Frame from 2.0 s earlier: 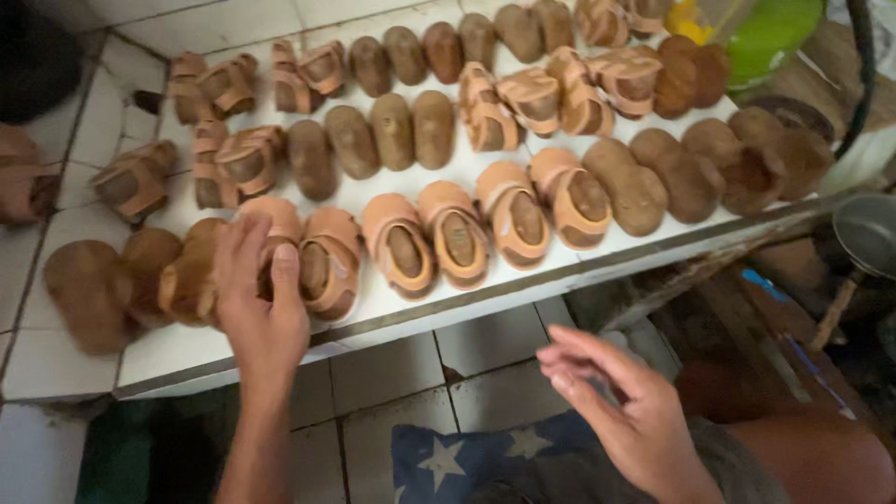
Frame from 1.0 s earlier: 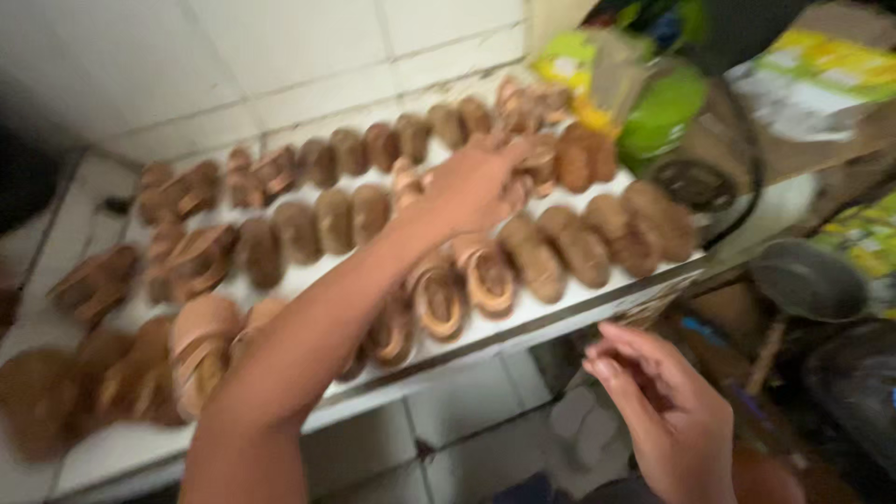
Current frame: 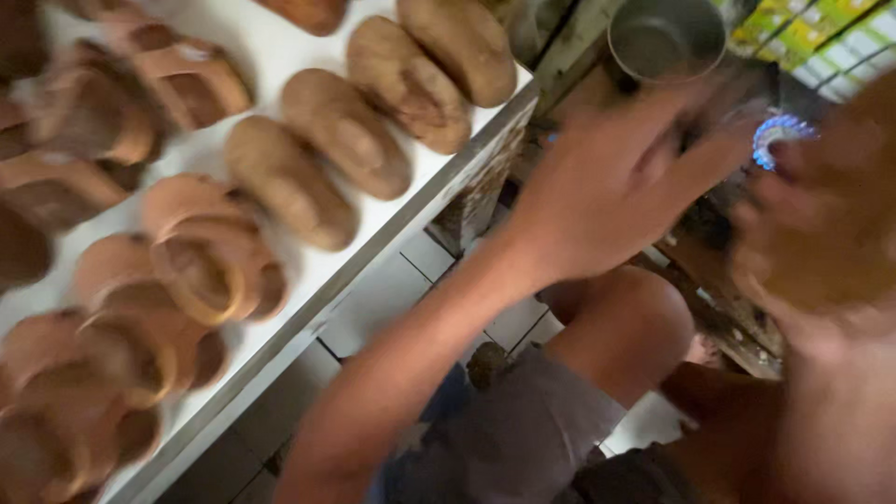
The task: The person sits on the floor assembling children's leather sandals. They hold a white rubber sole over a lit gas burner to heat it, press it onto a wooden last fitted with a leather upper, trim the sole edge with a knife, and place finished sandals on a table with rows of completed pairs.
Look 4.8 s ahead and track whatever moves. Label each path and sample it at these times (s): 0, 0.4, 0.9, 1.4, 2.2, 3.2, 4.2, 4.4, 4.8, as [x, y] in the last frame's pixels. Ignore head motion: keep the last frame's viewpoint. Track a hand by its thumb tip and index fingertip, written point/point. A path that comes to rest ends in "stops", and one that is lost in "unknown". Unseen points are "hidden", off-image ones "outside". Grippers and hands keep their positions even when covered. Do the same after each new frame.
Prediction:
tan leather sandal upper on a wooden last: [833, 210] [835, 325] [848, 322] [849, 280] [880, 292] [887, 249] [816, 73] [810, 87] [823, 183]
white rubber sole: hidden [475, 265] [474, 266] [604, 160] [818, 113] [815, 120] [709, 255] [707, 246] [709, 261]
left hand: [692, 177]/[680, 132] [532, 261]/[509, 242] [479, 256]/[483, 257] [585, 192]/[610, 176] [788, 135]/[796, 60] [774, 161]/[803, 83] [691, 230]/[713, 225] [677, 208]/[710, 212] [686, 219]/[714, 216]
right hand: [870, 195]/[844, 127] [876, 315]/[832, 276] [895, 306]/[860, 268] outside/[849, 243] outside/[888, 245] outside/[885, 214] [792, 78]/[832, 76] [785, 85]/[824, 88] [830, 165]/[840, 178]

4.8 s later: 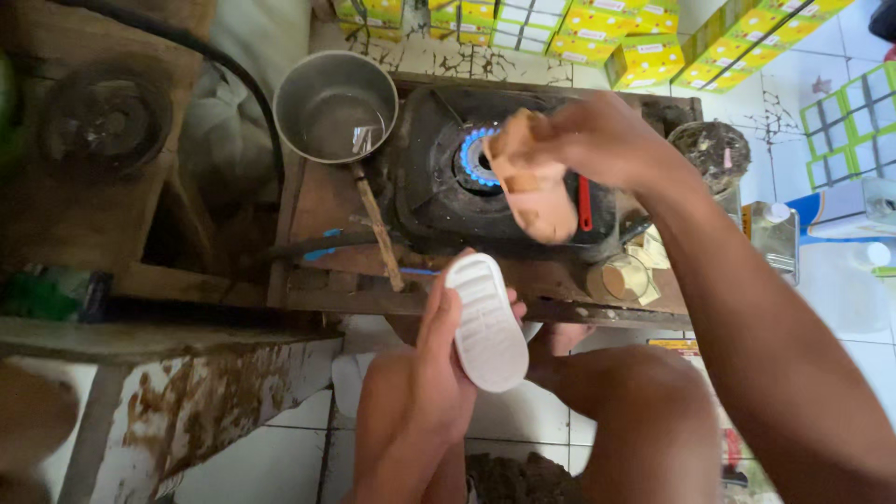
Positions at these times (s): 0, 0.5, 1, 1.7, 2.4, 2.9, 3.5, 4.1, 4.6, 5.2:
tan leather sandal upper on a wooden last: [532, 178] [619, 433] outside outside outside outside outside outside outside outside
white rubber sole: [486, 322] [501, 404] [531, 499] [530, 491] outside outside outside outside outside outside
left hand: [443, 295]/[472, 262] [434, 378]/[476, 322] outside/[532, 426] outside/[539, 439] outside outside outside outside outside outside
right hand: [528, 156]/[547, 155] [680, 409]/[597, 363] outside/[623, 472] outside/[618, 493] outside outside outside outside outside outside

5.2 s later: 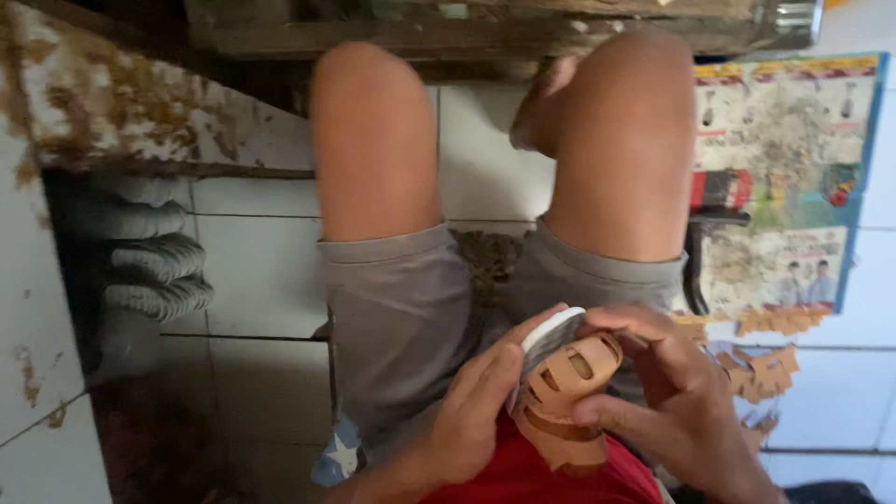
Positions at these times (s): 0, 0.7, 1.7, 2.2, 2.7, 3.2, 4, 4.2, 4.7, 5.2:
tan leather sandal upper on a wooden last: [567, 399] [542, 386] [527, 280] [542, 86] [545, 112] [513, 277] [520, 308] [533, 274] [574, 364] [523, 247]
white rubber sole: [539, 347] [526, 325] [565, 259] [544, 132] [541, 139] [563, 266] [568, 286] [571, 234] [587, 301] [567, 237]
black metal cobbler's hammer: [697, 235] [697, 235] [697, 235] [697, 235] [697, 235] [697, 235] [697, 235] [697, 235] [689, 243] [696, 210]
left hand: [510, 346]/[558, 320] [487, 337]/[527, 329] [514, 284]/[502, 177] [562, 155]/[560, 44] [560, 154]/[557, 85] [516, 265]/[514, 162] [516, 309]/[528, 223] [573, 305]/[555, 202] [610, 418]/[569, 286] [501, 222]/[536, 168]
right hand: [582, 415]/[595, 330] [543, 396]/[575, 324] [525, 369]/[529, 282] [592, 155]/[614, 71] [595, 170]/[615, 109] [535, 357]/[539, 264] [585, 292]/[580, 235] [600, 308]/[603, 243] [667, 246]/[689, 208] [639, 207]/[589, 196]

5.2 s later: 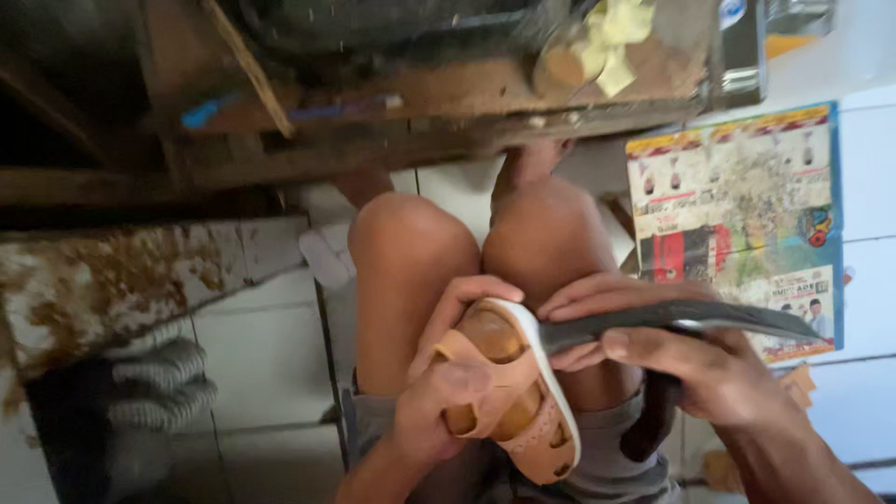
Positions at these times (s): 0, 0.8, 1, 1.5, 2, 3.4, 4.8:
tan leather sandal upper on a wooden last: [507, 392] [497, 385] [498, 393] [499, 390] [506, 389] [543, 411] [519, 401]
white rubber sole: [549, 378] [540, 369] [541, 381] [544, 382] [548, 366] [548, 374] [572, 383]
black metal cobbler's hammer: [672, 325] [691, 399] [683, 398] [699, 447] [711, 471] [739, 354] [730, 446]
left hand: [481, 376]/[511, 299] [477, 376]/[514, 307] [470, 376]/[511, 305] [465, 371]/[501, 295] [454, 349]/[489, 279] [566, 460]/[552, 389] [518, 378]/[530, 345]
right hand: [614, 339]/[566, 318] [608, 423]/[580, 385] [625, 435]/[580, 410] [625, 463]/[589, 427] [657, 476]/[601, 434] [647, 409]/[601, 376] [638, 463]/[610, 418]

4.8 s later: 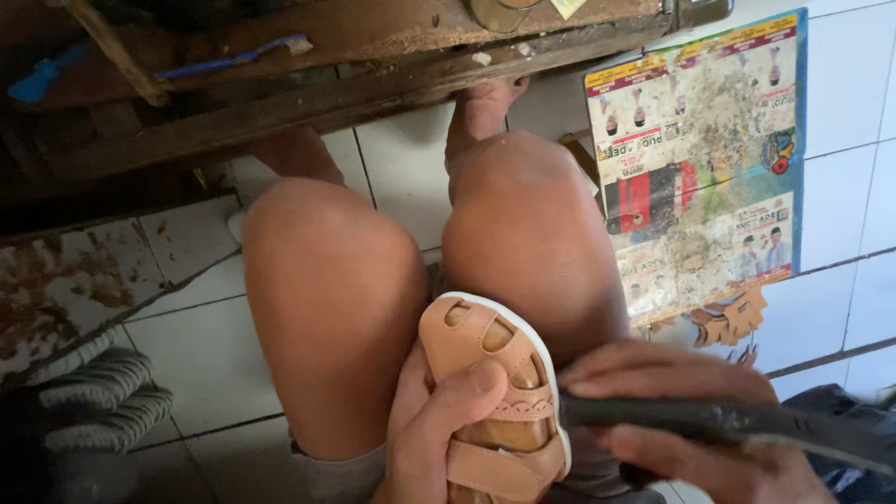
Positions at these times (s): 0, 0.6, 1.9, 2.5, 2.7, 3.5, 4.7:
tan leather sandal upper on a wooden last: [490, 399] [483, 399] [477, 389] [476, 381] [473, 374] [487, 386] [513, 395]
white rubber sole: [547, 371] [544, 361] [531, 333] [526, 328] [515, 319] [535, 336] [517, 351]
black metal cobbler's hammer: [721, 423] [715, 459] [701, 447] [703, 389] [703, 396] [716, 400] [717, 286]
left hand: [487, 376]/[498, 330] [468, 349]/[500, 327] [488, 359]/[489, 319] [493, 378]/[474, 315] [499, 388]/[476, 318] [510, 378]/[490, 315] [559, 435]/[527, 359]
right hand: [622, 441]/[589, 395] [622, 460]/[588, 408] [605, 442]/[576, 387] [607, 400]/[573, 355] [608, 398]/[580, 352] [617, 408]/[581, 358] [636, 380]/[566, 356]

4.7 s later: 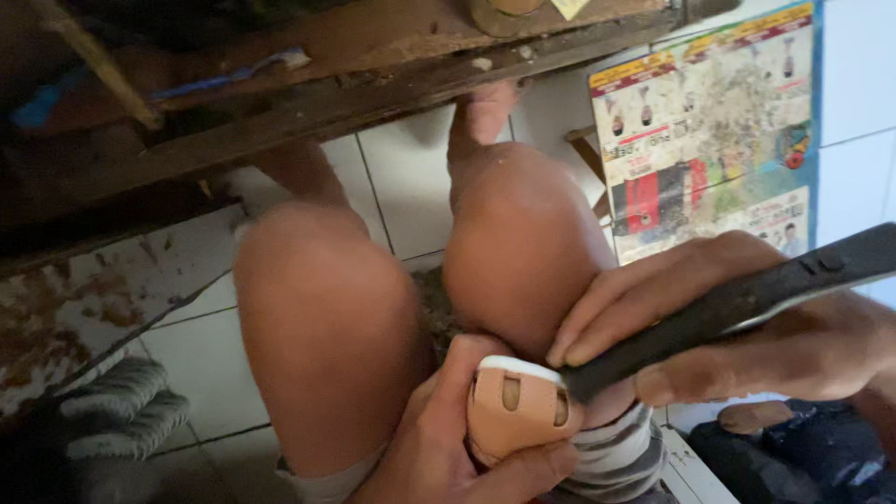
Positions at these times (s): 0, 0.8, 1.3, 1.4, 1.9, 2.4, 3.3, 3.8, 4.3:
tan leather sandal upper on a wooden last: [521, 413] [474, 481] [418, 330] [422, 329] [405, 324] [410, 342] [457, 372] [447, 405] [448, 398]
white rubber sole: [524, 367] [445, 385] [474, 288] [473, 282] [450, 279] [465, 295] [525, 322] [495, 367] [499, 344]
black metal cobbler's hammer: [728, 311] [776, 319] [662, 422] [657, 420] [704, 431] [668, 427] [707, 397] [692, 413] [690, 393]
left hand: [568, 454]/[534, 374] [522, 443]/[483, 334] [393, 309]/[402, 292] [398, 303]/[407, 288] [417, 305]/[401, 262] [436, 344]/[327, 249] [523, 431]/[416, 286] [434, 428]/[421, 299] [443, 413]/[458, 295]
right hand: [645, 407]/[573, 380] [737, 367]/[646, 334] [636, 417]/[568, 340] [627, 412]/[569, 333] [600, 411]/[563, 359] [613, 434]/[562, 369] [633, 437]/[578, 392] [599, 437]/[560, 396] [601, 428]/[560, 386]

